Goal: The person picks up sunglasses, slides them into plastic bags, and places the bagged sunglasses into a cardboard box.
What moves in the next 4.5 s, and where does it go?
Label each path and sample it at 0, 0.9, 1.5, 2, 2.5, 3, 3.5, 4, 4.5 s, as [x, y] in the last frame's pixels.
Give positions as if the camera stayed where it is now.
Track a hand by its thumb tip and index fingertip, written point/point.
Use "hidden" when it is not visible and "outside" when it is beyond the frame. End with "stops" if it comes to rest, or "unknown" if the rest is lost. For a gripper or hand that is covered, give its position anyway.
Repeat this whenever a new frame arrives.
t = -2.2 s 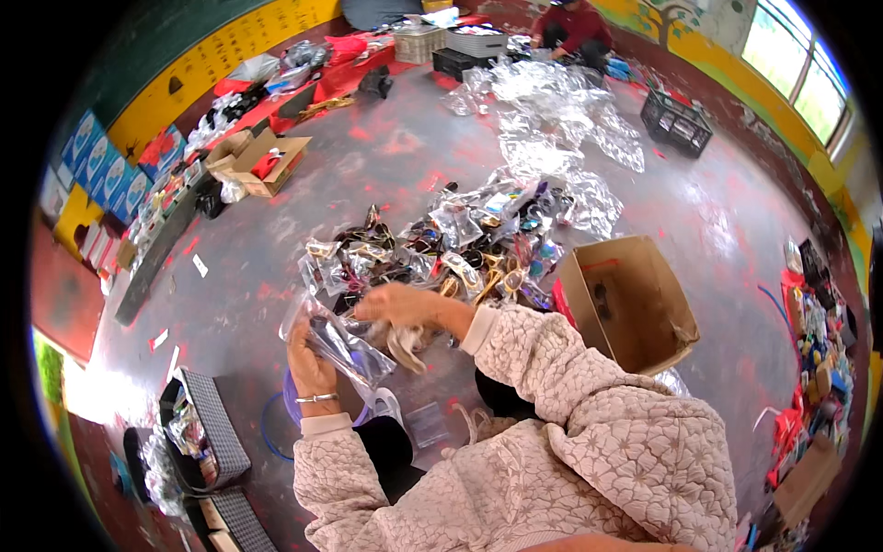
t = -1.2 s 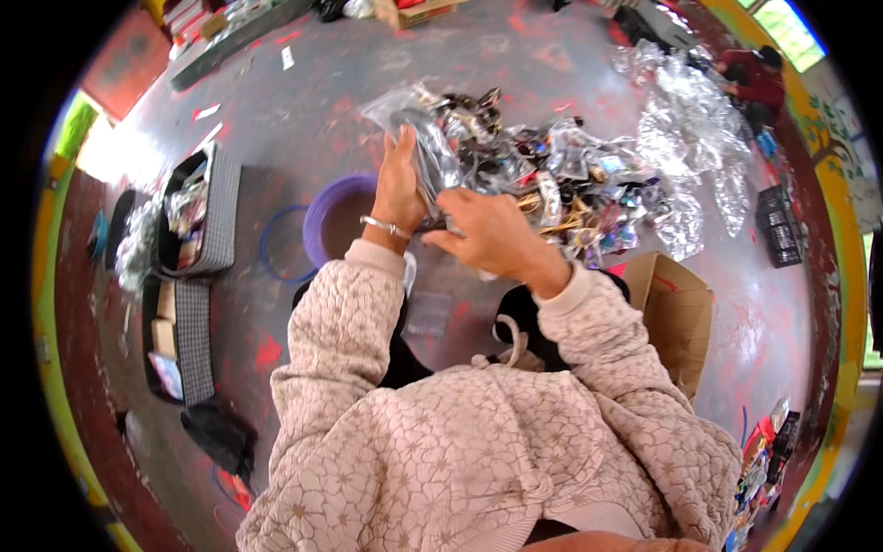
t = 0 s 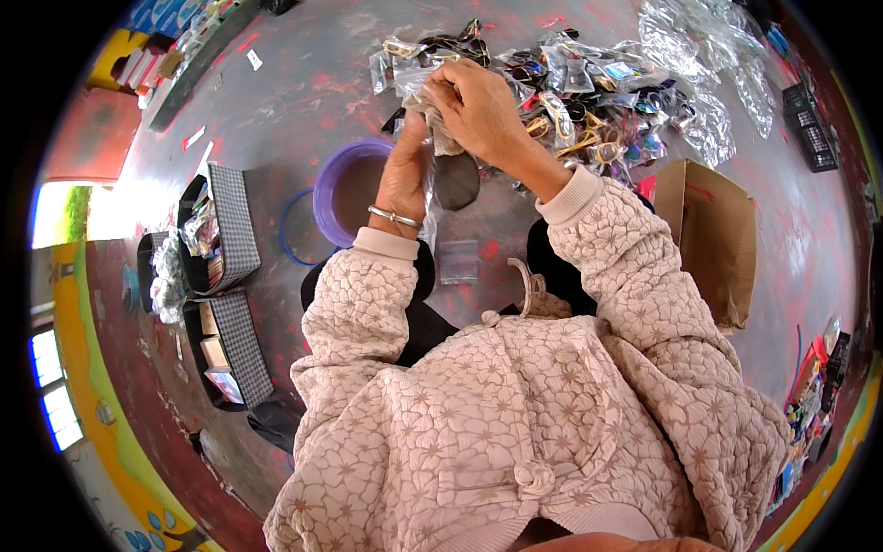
dark sunglasses in clear plastic bag: [444, 145] [429, 146] [427, 135] [367, 105] [410, 102] [378, 115] [401, 116] [380, 112] [379, 112]
beige wiping cloth: [441, 127] [504, 69] [472, 142] [460, 162] [481, 95] [489, 131] [487, 131] [479, 138] [470, 144]
left hand: [428, 118]/[445, 102] [443, 144]/[446, 96] [400, 101]/[420, 86] [332, 118]/[352, 103] [418, 105]/[430, 89] [378, 101]/[404, 90] [363, 105]/[389, 89] [327, 113]/[368, 100] [328, 106]/[366, 92]
right hand: [430, 89]/[438, 84] [505, 34]/[516, 40] [442, 112]/[452, 106] [427, 118]/[427, 138] [472, 54]/[477, 63] [457, 83]/[474, 109] [462, 88]/[483, 104] [406, 135]/[416, 126] [431, 100]/[434, 115]

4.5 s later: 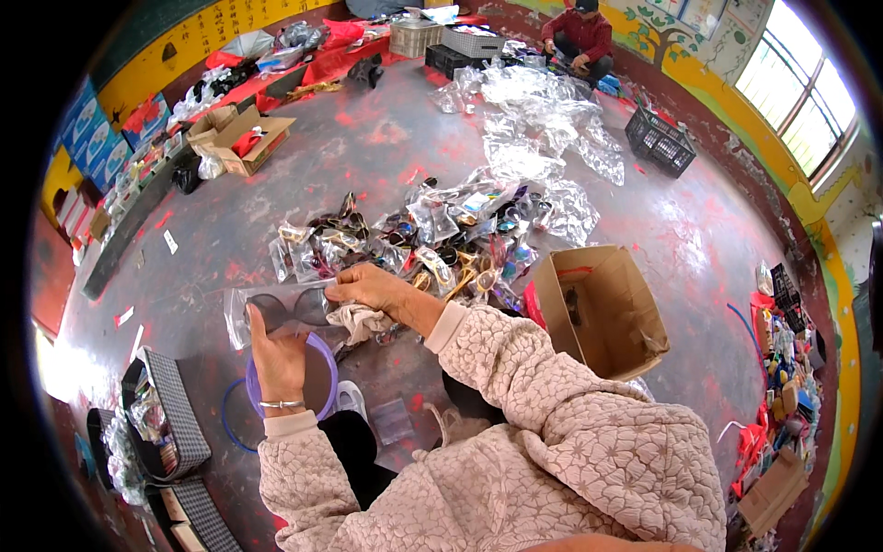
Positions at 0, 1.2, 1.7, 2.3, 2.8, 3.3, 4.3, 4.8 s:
dark sunglasses in clear plastic bag: [287, 309] [286, 311] [322, 320] [317, 321] [342, 319] [343, 315] [300, 283] [259, 309]
beige wiping cloth: [362, 322] [338, 349] [337, 330] [333, 309] [366, 279] [371, 299] [320, 313] [355, 307]
left hand: [249, 308]/[274, 293] [277, 299]/[310, 283] [336, 309]/[352, 302] [311, 306]/[331, 285] [347, 310]/[359, 305] [330, 307]/[354, 307] [309, 302]/[322, 298] [257, 311]/[262, 297]
right hand: [323, 293]/[328, 304] [313, 311]/[323, 307] [320, 292]/[331, 288] [328, 280]/[334, 281] [346, 241]/[361, 248] [342, 259]/[337, 255] [323, 284]/[332, 282] [337, 281]/[352, 285]

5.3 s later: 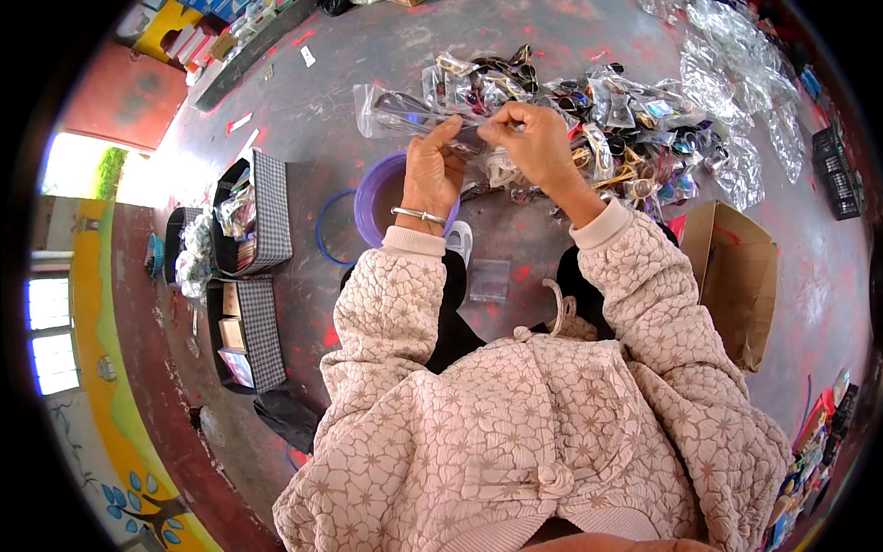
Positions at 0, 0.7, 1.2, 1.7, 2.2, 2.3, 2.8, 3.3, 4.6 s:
dark sunglasses in clear plastic bag: [425, 121] [422, 140] [413, 143] [425, 111] [425, 124] [431, 127] [427, 130] [489, 156] [511, 139]
beige wiping cloth: [502, 168] [494, 116] [480, 132] [498, 167] [494, 197] [493, 204] [495, 221] [542, 142] [538, 103]
left hand: [452, 116]/[458, 113] [433, 116]/[444, 118] [432, 118]/[436, 117] [426, 115]/[449, 105] [402, 106]/[434, 94] [411, 105]/[450, 97] [402, 106]/[445, 95] [491, 147]/[500, 138] [465, 125]/[495, 129]
right hand: [483, 130]/[490, 127] [507, 97]/[517, 95] [491, 107]/[504, 101] [484, 124]/[491, 117] [463, 186]/[465, 170] [475, 159]/[486, 146] [484, 179]/[493, 174] [529, 92]/[522, 93] [549, 85]/[556, 82]

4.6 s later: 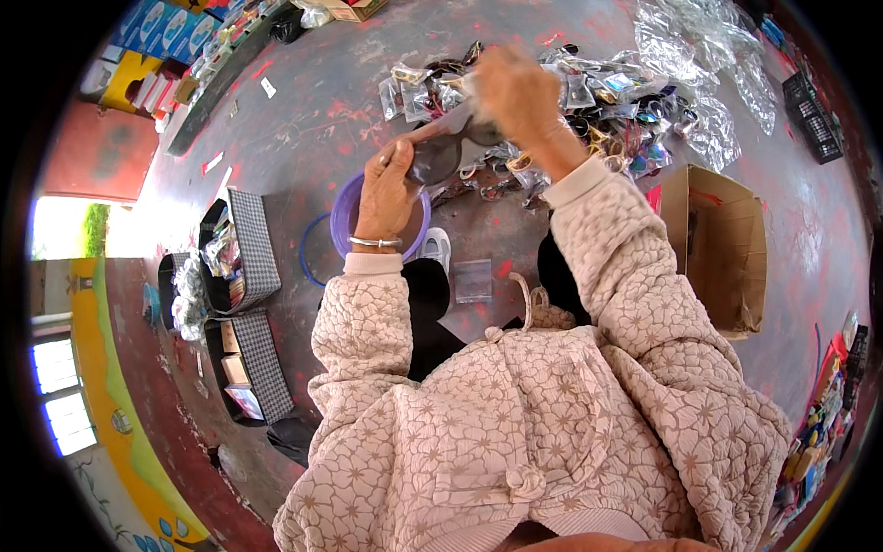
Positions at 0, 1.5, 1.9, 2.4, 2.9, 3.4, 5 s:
dark sunglasses in clear plastic bag: [453, 142] [431, 148] [392, 143] [429, 150] [430, 124] [432, 152] [411, 106]
beige wiping cloth: [476, 99] [489, 108] [475, 158] [481, 151] [471, 178] [474, 110] hidden
left hand: [402, 138]/[435, 135] [433, 141]/[448, 140] [370, 129]/[414, 129] [401, 132]/[436, 140] [407, 129]/[425, 144] [405, 131]/[443, 125] [377, 129]/[401, 106]
right hand: [484, 80]/[491, 75] [491, 54]/[492, 67] [458, 121]/[475, 121] [443, 103]/[454, 122] [441, 143]/[450, 138] [472, 67]/[472, 74] [454, 126]/[471, 130]

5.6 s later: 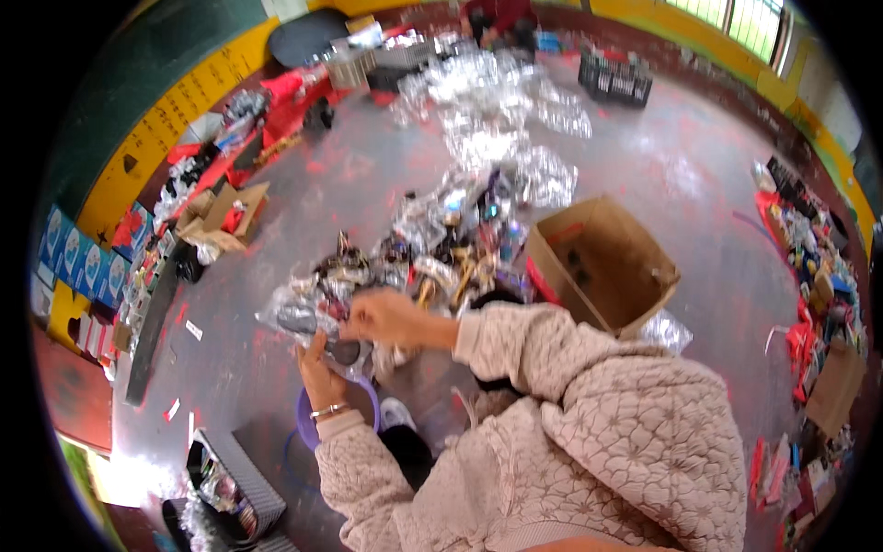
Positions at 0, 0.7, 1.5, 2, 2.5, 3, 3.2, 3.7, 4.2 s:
dark sunglasses in clear plastic bag: [312, 326] [393, 199] [593, 246] [575, 261] stops
beige wiping cloth: [389, 359] [431, 276] [562, 303] [592, 309] [596, 255] hidden hidden hidden hidden
left hand: [320, 335]/[319, 321] [331, 319]/[346, 295] [372, 341]/[379, 345] [378, 350]/[384, 353] [379, 338]/[386, 340] [376, 349]/[384, 348] [375, 357]/[384, 356] stops
right hand: [347, 344]/[364, 335] [419, 251]/[417, 243] [599, 269]/[602, 263] [600, 293]/[604, 296] [597, 237]/[593, 238] [509, 302]/[508, 302] [484, 315]/[481, 315] [478, 325]/[478, 324] [475, 334]/[474, 333]

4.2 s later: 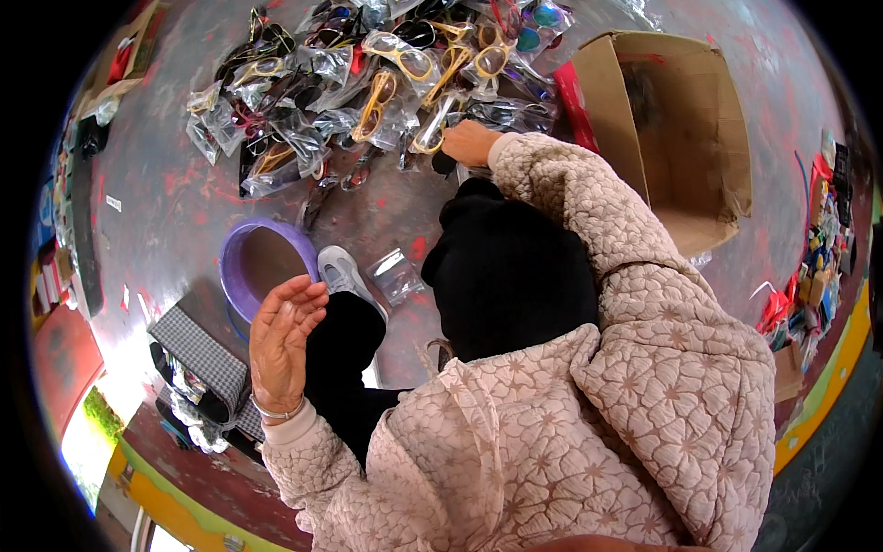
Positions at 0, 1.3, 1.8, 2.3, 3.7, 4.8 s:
beige wiping cloth: hidden [291, 315] [226, 142] hidden [288, 297] [293, 346]
black sunglasses: [446, 157] [208, 282] [190, 279] [259, 347] [233, 351] [222, 368]
left hand: [287, 301]/[303, 278] [205, 279]/[216, 236] [177, 292]/[179, 271] [270, 330]/[264, 295] [202, 406]/[228, 383] [206, 395]/[208, 364]
right hand: [459, 153]/[457, 150] [198, 293]/[211, 289] [172, 128]/[183, 140] [236, 315]/[217, 297] [222, 282]/[213, 258] [206, 342]/[202, 320]

